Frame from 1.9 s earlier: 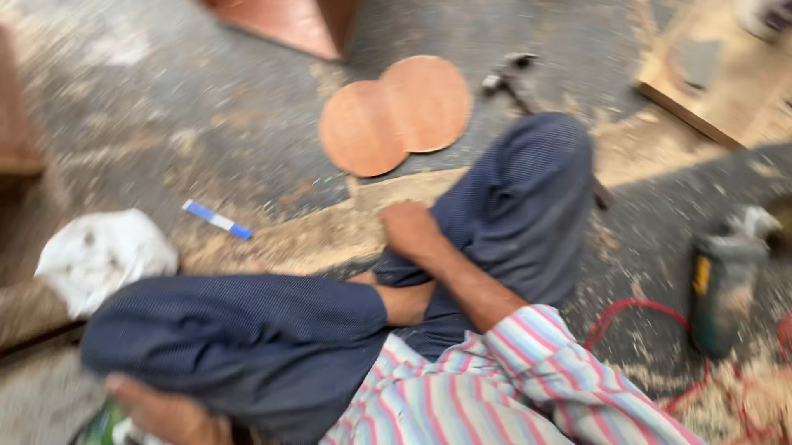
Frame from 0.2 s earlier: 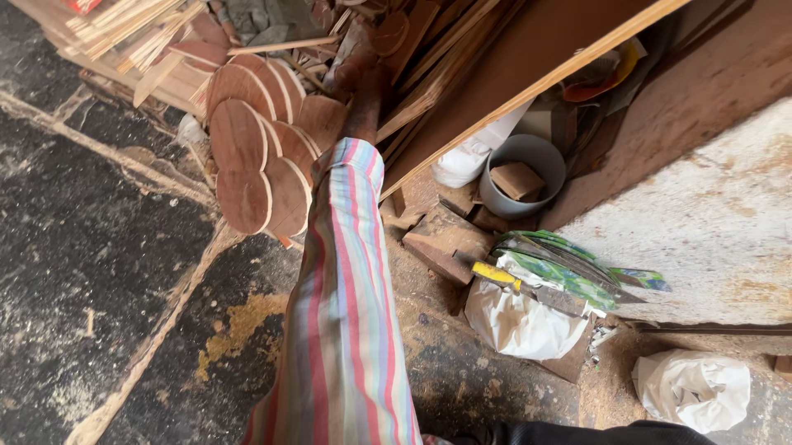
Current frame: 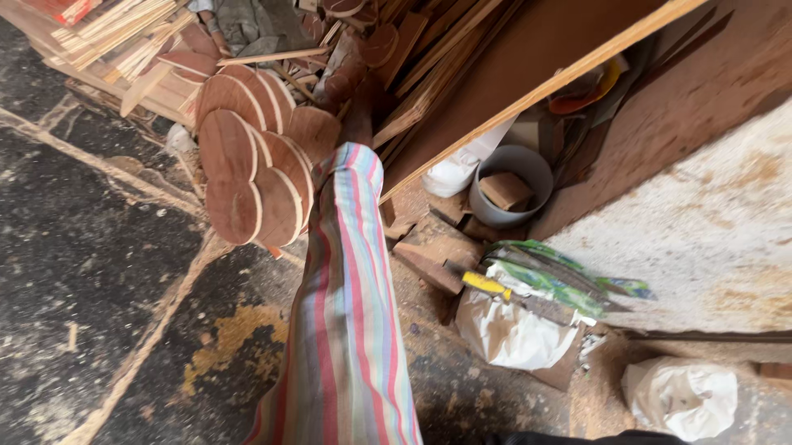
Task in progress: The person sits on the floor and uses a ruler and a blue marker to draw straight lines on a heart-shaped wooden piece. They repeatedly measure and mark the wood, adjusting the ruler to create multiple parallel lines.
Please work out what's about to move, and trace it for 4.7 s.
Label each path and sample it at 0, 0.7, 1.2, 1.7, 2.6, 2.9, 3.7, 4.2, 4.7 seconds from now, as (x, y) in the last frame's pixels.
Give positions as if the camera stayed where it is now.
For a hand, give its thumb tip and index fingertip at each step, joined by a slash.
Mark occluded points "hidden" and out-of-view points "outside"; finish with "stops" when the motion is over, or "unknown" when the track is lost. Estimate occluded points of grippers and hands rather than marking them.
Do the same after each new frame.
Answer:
rectangular plywood strip: hidden (395, 67) outside outside outside outside outside outside outside
left hand: (398, 56)/(394, 47) (400, 10)/(411, 11) outside outside outside outside outside outside outside

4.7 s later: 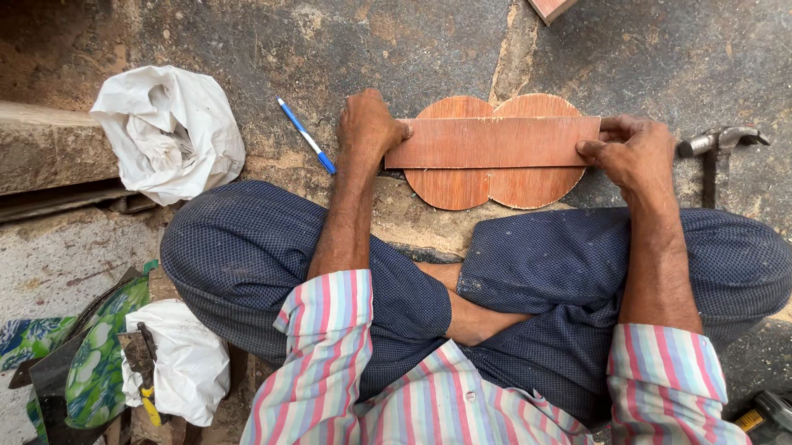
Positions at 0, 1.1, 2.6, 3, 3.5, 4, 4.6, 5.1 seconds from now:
rectangular plywood strip: (493, 142) (506, 145) (497, 138) (491, 142) (480, 129) (495, 148) stops
blue and white marker pen: (306, 136) (301, 115) (671, 144) (670, 146) (701, 129) (702, 119) (645, 137) (635, 152)
left hand: (409, 130)/(383, 115) (351, 103)/(324, 94) (408, 131)/(394, 113) (390, 122)/(390, 117) (456, 142)/(459, 104) (515, 214)/(519, 163) (469, 179)/(476, 118) (432, 181)/(419, 125)
right hand: (585, 146)/(597, 127) (598, 137)/(611, 119) (617, 121)/(615, 116) (602, 130)/(605, 121) (641, 100)/(632, 90) (652, 95)/(652, 88) (596, 125)/(607, 106) (592, 146)/(607, 123)

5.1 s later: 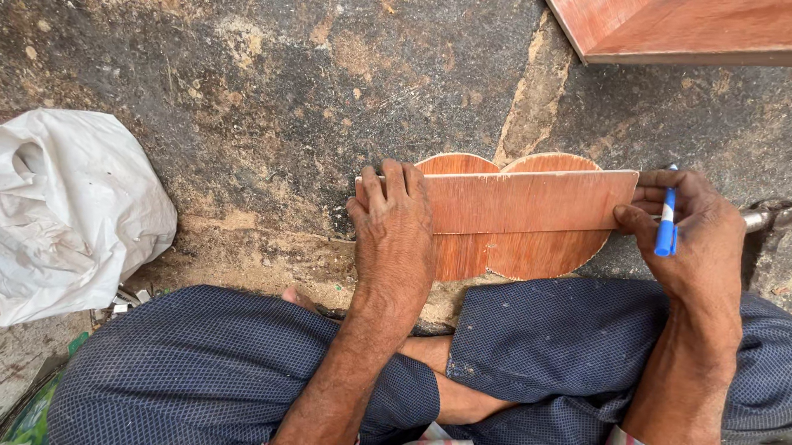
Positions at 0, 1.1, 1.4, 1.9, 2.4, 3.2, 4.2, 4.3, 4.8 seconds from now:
rectangular plywood strip: (497, 203) (492, 203) (492, 199) (482, 199) (488, 195) (486, 195) (499, 211) (466, 200) (324, 66)
blue and white marker pen: (668, 214) (645, 191) (658, 164) (471, 156) (504, 162) (471, 165) outside outside (747, 269)
left hand: (422, 238)/(405, 170) (500, 264)/(494, 204) (490, 263)/(497, 200) (500, 247)/(490, 196) (501, 271)/(504, 200) (494, 267)/(499, 198) (449, 203)/(477, 133) (412, 196)/(433, 126) (302, 89)/(265, 22)
right hand: (622, 212)/(643, 181) (647, 189)/(666, 163) (612, 163)/(597, 159) (438, 172)/(444, 159) (480, 174)/(480, 163) (453, 177)/(448, 157) outside/(789, 197) (787, 217)/(780, 207) (727, 259)/(726, 255)

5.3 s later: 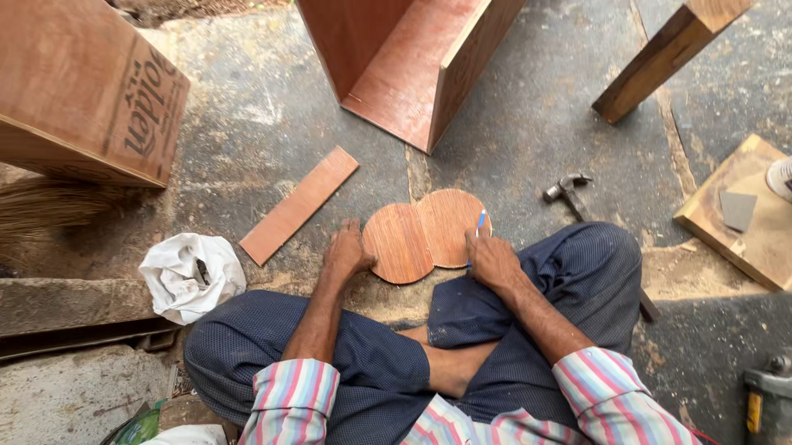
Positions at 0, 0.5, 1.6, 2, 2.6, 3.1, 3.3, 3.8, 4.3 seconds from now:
double-lobed (heart-like) wooden piece: (426, 236) (401, 239) (380, 229) stops
blue and white marker pen: (480, 225) (456, 201) (606, 271) (598, 282) (588, 246) (574, 198) (567, 169) (429, 260) (445, 238)
small blue tape measure: hidden hidden hidden hidden hidden (670, 225) (574, 204) (431, 269) (431, 253)
left hand: (375, 260)/(351, 216) (369, 247)/(345, 235) (458, 280)/(448, 291) (426, 302)/(424, 298) (445, 303)/(450, 287) (447, 287)/(436, 286) (404, 252)/(407, 243) (417, 277)/(418, 274) (397, 263)/(394, 268)
right hand: (473, 261)/(475, 236) (449, 221)/(448, 206) (565, 294)/(587, 273) (579, 288)/(595, 272) (556, 270)/(568, 252) (577, 244)/(590, 224) (547, 223)/(556, 200) (426, 273)/(419, 269) (439, 248)/(435, 245)

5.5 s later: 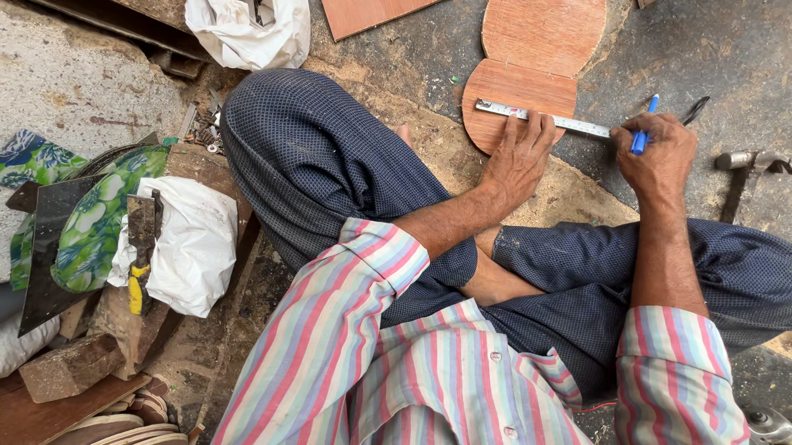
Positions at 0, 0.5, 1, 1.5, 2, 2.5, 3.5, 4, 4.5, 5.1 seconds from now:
blue and white marker pen: (645, 125) (641, 125) (623, 115) (605, 127) (601, 121) (600, 123) (626, 137) (647, 130) (615, 38) (600, 44)
small blue tape measure: (613, 132) (607, 144) (571, 140) (568, 137) (567, 135) (566, 136) (603, 123) (627, 118) (598, 39) (584, 39)
left hand: (535, 166)/(536, 135) (528, 171)/(535, 136) (528, 166)/(546, 123) (523, 169)/(541, 125) (527, 164)/(541, 123) (526, 168)/(539, 126) (490, 87)/(482, 62) (477, 85)/(479, 89) (525, 82)/(545, 33) (534, 72)/(539, 22)
right hand: (623, 133)/(624, 130) (617, 128)/(623, 125) (597, 111)/(600, 110) (584, 122)/(581, 112) (577, 118)/(577, 111) (578, 120)/(577, 112) (616, 125)/(616, 125) (640, 117)/(641, 117) (608, 33)/(611, 31) (591, 36)/(594, 39)

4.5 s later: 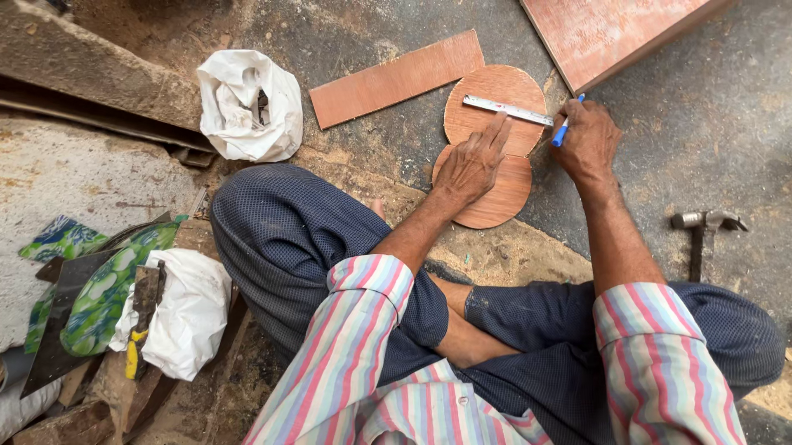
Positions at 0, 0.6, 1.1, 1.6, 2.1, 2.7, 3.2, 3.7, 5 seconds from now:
double-lobed (heart-like) wooden piece: (489, 146) (489, 146) (486, 158) (478, 166) stops
blue and white marker pen: (568, 121) (556, 127) (524, 189) (551, 160) (554, 161) (553, 163) (593, 171) (592, 158) (580, 152)
small blue tape measure: (552, 124) (541, 124) (510, 183) (535, 158) (536, 156) (535, 157) (566, 171) (548, 164) (544, 155)
left hand: (494, 159)/(505, 121) (503, 150)/(500, 112) (497, 180)/(496, 131) (512, 181)/(508, 138) (518, 176)/(510, 137) (512, 186)/(520, 147) (516, 187)/(537, 156) (519, 191)/(545, 155) (523, 188)/(545, 155)
right hand: (562, 118)/(565, 116) (548, 121)/(551, 123) (520, 177)/(521, 178) (545, 155)/(546, 153) (544, 155)/(549, 153) (544, 157)/(549, 156) (569, 167)/(581, 165) (571, 151)/(567, 148) (566, 145)/(569, 144)

